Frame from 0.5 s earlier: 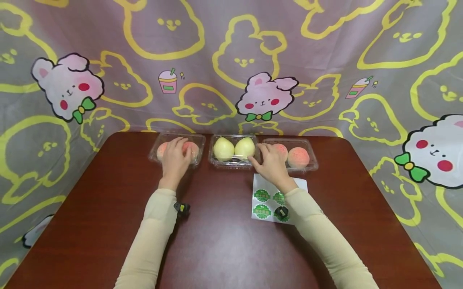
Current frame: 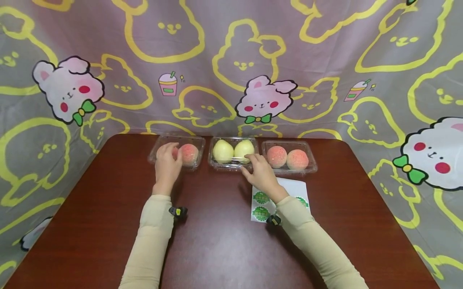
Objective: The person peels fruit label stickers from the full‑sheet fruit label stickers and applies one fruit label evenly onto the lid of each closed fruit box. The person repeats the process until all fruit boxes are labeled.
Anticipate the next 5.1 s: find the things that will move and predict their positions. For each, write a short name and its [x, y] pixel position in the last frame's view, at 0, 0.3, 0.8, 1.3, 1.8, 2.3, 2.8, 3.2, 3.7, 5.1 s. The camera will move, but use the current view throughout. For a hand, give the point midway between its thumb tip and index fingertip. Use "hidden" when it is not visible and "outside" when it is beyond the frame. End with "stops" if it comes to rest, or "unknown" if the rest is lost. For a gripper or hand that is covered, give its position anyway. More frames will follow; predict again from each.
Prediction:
clear plastic box of two peaches: [177, 152] [177, 152] [177, 152] [177, 152] [177, 152] [177, 152] [178, 152] [178, 153] [176, 155] [175, 162]
left hand: [178, 146] [174, 148] [159, 150] [149, 153] [144, 157] [146, 157] [146, 158] [147, 159] [144, 162] [144, 167]
right hand: [243, 163] [236, 165] [221, 169] [207, 172] [203, 170] [198, 168] [196, 167] [196, 167] [196, 169] [196, 175]

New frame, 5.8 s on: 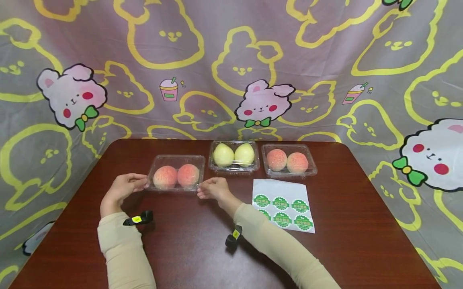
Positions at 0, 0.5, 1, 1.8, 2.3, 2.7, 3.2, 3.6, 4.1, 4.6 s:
clear plastic box of two peaches: [176, 173] [176, 179] [175, 179] [175, 182] [176, 188] [176, 188] [179, 190] [183, 191] [188, 193] [192, 193]
left hand: [146, 180] [145, 183] [148, 175] [149, 178] [150, 185] [151, 184] [153, 186] [157, 187] [163, 189] [167, 191]
right hand: [199, 186] [199, 191] [202, 183] [201, 186] [204, 191] [203, 191] [206, 193] [210, 194] [215, 195] [220, 196]

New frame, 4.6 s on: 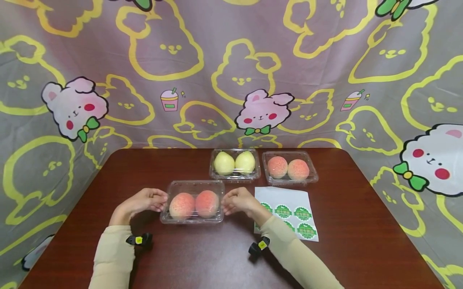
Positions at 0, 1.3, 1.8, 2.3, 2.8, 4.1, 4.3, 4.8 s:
clear plastic box of two peaches: [193, 201] [210, 202] [218, 202] [225, 201] [230, 201] [235, 202] stops
left hand: [168, 200] [184, 202] [190, 201] [198, 200] [204, 199] [205, 195] [204, 193] [204, 190]
right hand: [221, 205] [239, 205] [247, 204] [255, 204] [261, 203] [274, 196] [284, 194] [301, 195]

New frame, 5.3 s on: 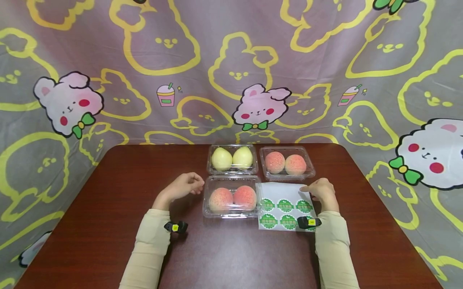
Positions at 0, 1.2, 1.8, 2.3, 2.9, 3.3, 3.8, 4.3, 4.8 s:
white sheet of green stickers: [286, 207] [287, 205] [295, 205] [297, 202] [298, 187] [297, 178] [297, 171] [295, 162] [280, 159]
round green fruit label sticker: [267, 206] [267, 205] [276, 208] [278, 208] [277, 193] [275, 186] [273, 175] [271, 165] [256, 158]
left hand: [202, 184] [201, 182] [201, 177] [200, 174] [202, 174] [205, 175] [208, 173] [214, 170] [218, 168]
right hand: [306, 192] [305, 196] [307, 186] [310, 180] [315, 172] [315, 168] [319, 162] [319, 153] [304, 151]

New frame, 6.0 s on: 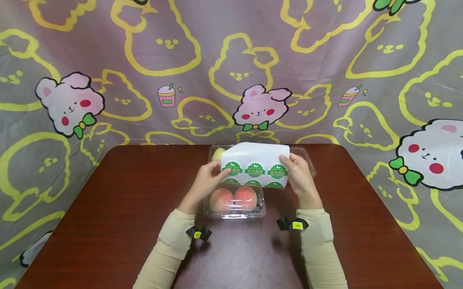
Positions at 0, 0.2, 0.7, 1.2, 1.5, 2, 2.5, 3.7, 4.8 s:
left hand: [229, 170] [229, 170] [225, 166] [219, 156] [220, 155] [222, 158] [224, 161] [222, 163] [226, 166]
right hand: [279, 157] [279, 157] [267, 161] [270, 161] [269, 161] [268, 161] [267, 162] [268, 160] [274, 159]

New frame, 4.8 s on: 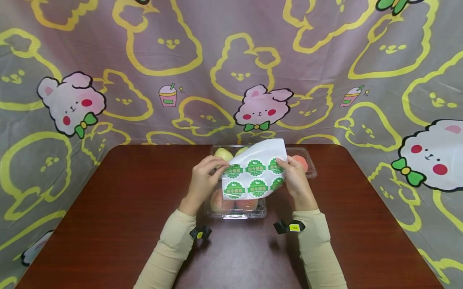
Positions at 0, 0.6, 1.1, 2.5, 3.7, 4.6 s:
white sheet of green stickers: [255, 169] [256, 169] [256, 168] [261, 163] [278, 167] [301, 186]
round green fruit label sticker: [233, 171] [235, 170] [235, 168] hidden [225, 166] [224, 167]
right hand: [276, 159] [276, 158] [277, 158] [282, 155] [300, 160] [322, 178]

